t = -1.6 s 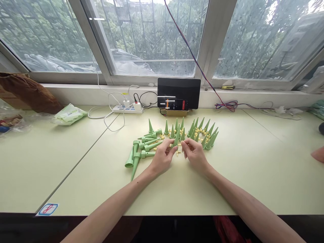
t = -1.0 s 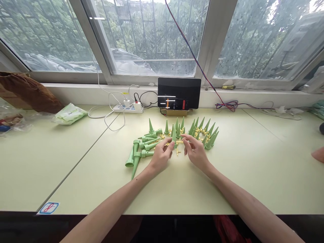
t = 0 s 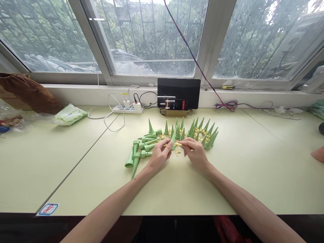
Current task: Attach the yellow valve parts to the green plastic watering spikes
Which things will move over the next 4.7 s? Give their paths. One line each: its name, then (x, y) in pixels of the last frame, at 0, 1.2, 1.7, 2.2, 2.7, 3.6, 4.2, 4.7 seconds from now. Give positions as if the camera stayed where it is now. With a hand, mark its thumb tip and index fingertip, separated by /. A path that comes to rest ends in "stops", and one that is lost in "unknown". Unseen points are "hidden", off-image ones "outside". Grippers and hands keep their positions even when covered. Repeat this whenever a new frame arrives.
left hand: (174, 142)/(174, 147) (177, 142)/(175, 142) (177, 145)/(177, 141) (176, 142)/(175, 137) (173, 138)/(171, 150) (175, 142)/(174, 144) (175, 144)/(175, 139) (168, 136)/(168, 154)
right hand: (182, 143)/(177, 146) (178, 144)/(179, 148) (178, 146)/(181, 152) (179, 144)/(182, 150) (179, 146)/(180, 152) stops

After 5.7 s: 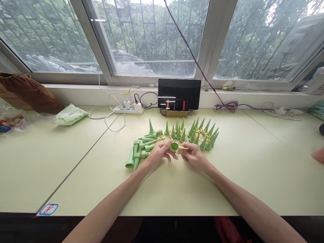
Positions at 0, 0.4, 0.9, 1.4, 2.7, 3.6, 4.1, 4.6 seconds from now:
left hand: (172, 140)/(176, 154) (175, 146)/(174, 151) (176, 148)/(180, 146) (177, 150)/(180, 145) (175, 142)/(174, 157) (177, 149)/(173, 153) (171, 142)/(170, 151) (172, 139)/(174, 160)

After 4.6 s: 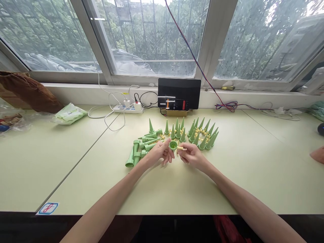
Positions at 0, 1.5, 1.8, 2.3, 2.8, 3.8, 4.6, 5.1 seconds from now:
left hand: (172, 139)/(174, 160) (174, 151)/(180, 145) (175, 150)/(180, 147) (172, 139)/(171, 141) (175, 145)/(170, 155) (177, 148)/(172, 149) (172, 141)/(173, 160) (174, 146)/(170, 158)

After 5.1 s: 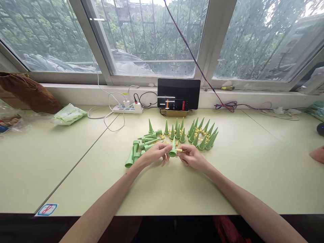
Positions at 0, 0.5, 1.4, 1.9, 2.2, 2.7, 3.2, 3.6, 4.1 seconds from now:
left hand: (174, 146)/(169, 158) (174, 149)/(174, 158) (175, 151)/(180, 148) (175, 147)/(177, 139) (172, 141)/(169, 153) (175, 147)/(169, 155) (177, 150)/(172, 153) (177, 149)/(168, 153) (178, 148)/(171, 150)
right hand: (176, 153)/(181, 158) (176, 155)/(180, 159) (178, 151)/(179, 157) (179, 146)/(182, 153) (178, 148)/(181, 155) (177, 151)/(180, 156) (177, 151)/(179, 156) (178, 149)/(181, 155) (179, 147)/(183, 154)

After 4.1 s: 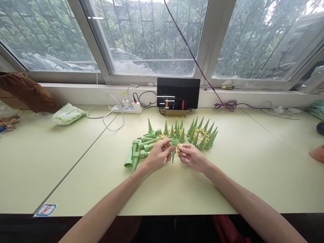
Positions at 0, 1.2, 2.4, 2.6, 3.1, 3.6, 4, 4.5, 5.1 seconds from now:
left hand: (178, 147)/(171, 150) (177, 149)/(175, 153) (176, 148)/(175, 155) (177, 149)/(175, 154) (178, 148)/(174, 152) (177, 147)/(174, 153) (176, 145)/(176, 142) stops
right hand: (179, 147)/(183, 154) (176, 150)/(179, 157) (177, 151)/(179, 158) (176, 151)/(178, 157) (176, 149)/(180, 156) (175, 150)/(179, 157) (175, 148)/(177, 157) (174, 151)/(178, 159) (174, 151)/(178, 159)

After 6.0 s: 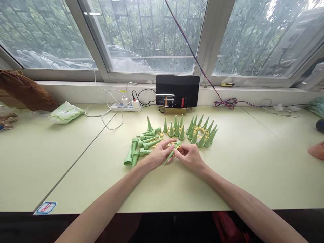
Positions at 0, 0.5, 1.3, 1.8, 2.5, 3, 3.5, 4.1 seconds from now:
small yellow valve: (178, 148) (178, 147) (178, 142) (176, 143) (172, 144) stops
left hand: (178, 146)/(179, 140) (177, 145)/(179, 140) (173, 141)/(176, 142) (174, 143)/(174, 141) (171, 145)/(172, 141) (163, 140)/(166, 140) (163, 140)/(165, 145) (163, 140)/(164, 143)
right hand: (175, 150)/(183, 158) (175, 151)/(182, 158) (180, 140)/(182, 153) (178, 140)/(181, 156) (180, 139)/(182, 146) (179, 140)/(187, 151) (178, 142)/(181, 148) (177, 144)/(184, 153)

